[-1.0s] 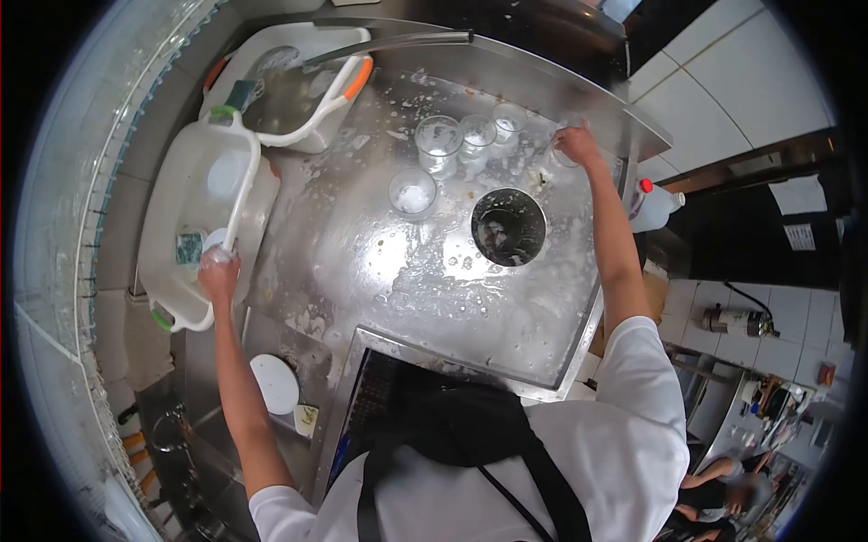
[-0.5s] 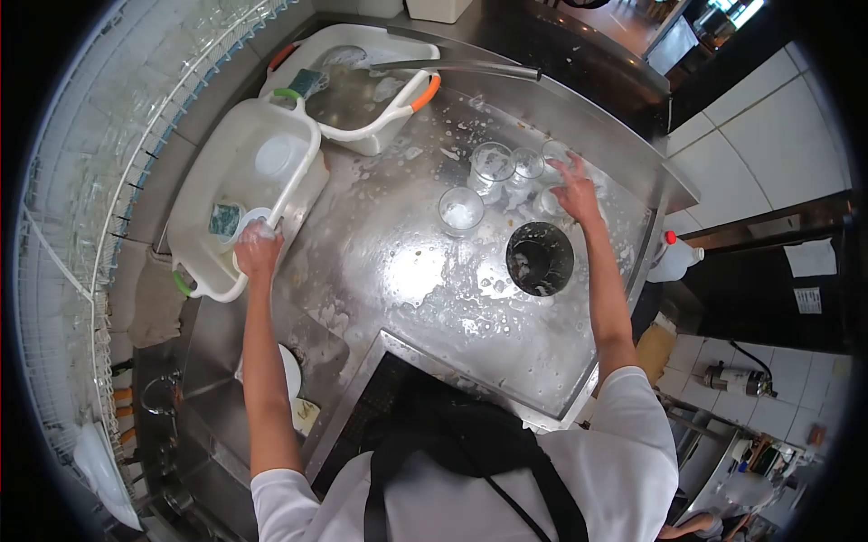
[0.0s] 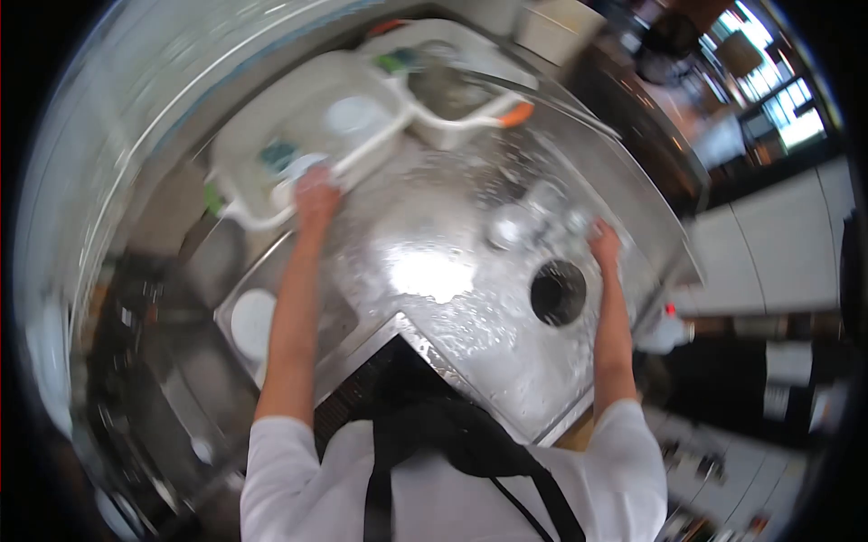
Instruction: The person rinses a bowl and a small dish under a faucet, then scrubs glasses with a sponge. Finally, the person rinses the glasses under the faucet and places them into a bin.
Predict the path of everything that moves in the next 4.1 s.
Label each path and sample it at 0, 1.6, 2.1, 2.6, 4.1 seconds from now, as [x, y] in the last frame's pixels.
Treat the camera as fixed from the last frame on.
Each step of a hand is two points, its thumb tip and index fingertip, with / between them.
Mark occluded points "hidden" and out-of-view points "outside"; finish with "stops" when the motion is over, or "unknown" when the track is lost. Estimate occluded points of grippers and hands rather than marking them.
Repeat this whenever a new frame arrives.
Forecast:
bunch of clear drinking glasses: [542, 217] [323, 328] [292, 345] [293, 346] [232, 310]
chrome faucet handle: hidden [136, 321] [151, 299] stops
left hand: [331, 183]/[325, 168] [145, 311]/[143, 315] [161, 293]/[167, 287] [158, 294]/[167, 288] [406, 519]/[406, 515]
right hand: [590, 238]/[595, 218] [342, 357]/[314, 349] [282, 353]/[285, 355] [275, 348]/[279, 347] [218, 323]/[212, 323]

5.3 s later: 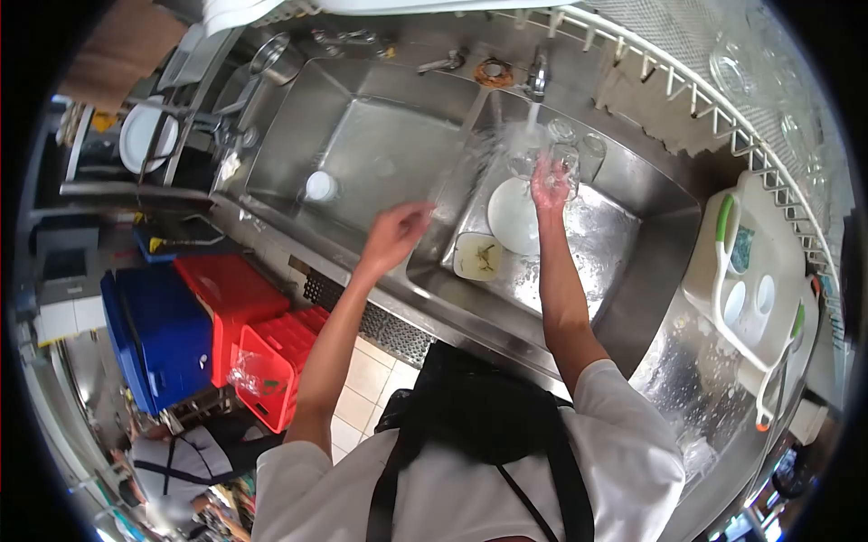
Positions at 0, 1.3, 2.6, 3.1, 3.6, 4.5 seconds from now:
bunch of clear drinking glasses: [553, 152] [500, 152] [544, 139] [508, 142] [493, 131] [531, 148]
left hand: [428, 220]/[431, 207] [471, 139]/[498, 134] [519, 107]/[517, 124] [483, 136]/[513, 139] [466, 112]/[491, 106] [509, 118]/[521, 126]
right hand: [557, 164]/[554, 154] [516, 162]/[506, 156] [546, 151]/[550, 137] [514, 134]/[511, 131] [502, 129]/[497, 123] [533, 150]/[528, 140]

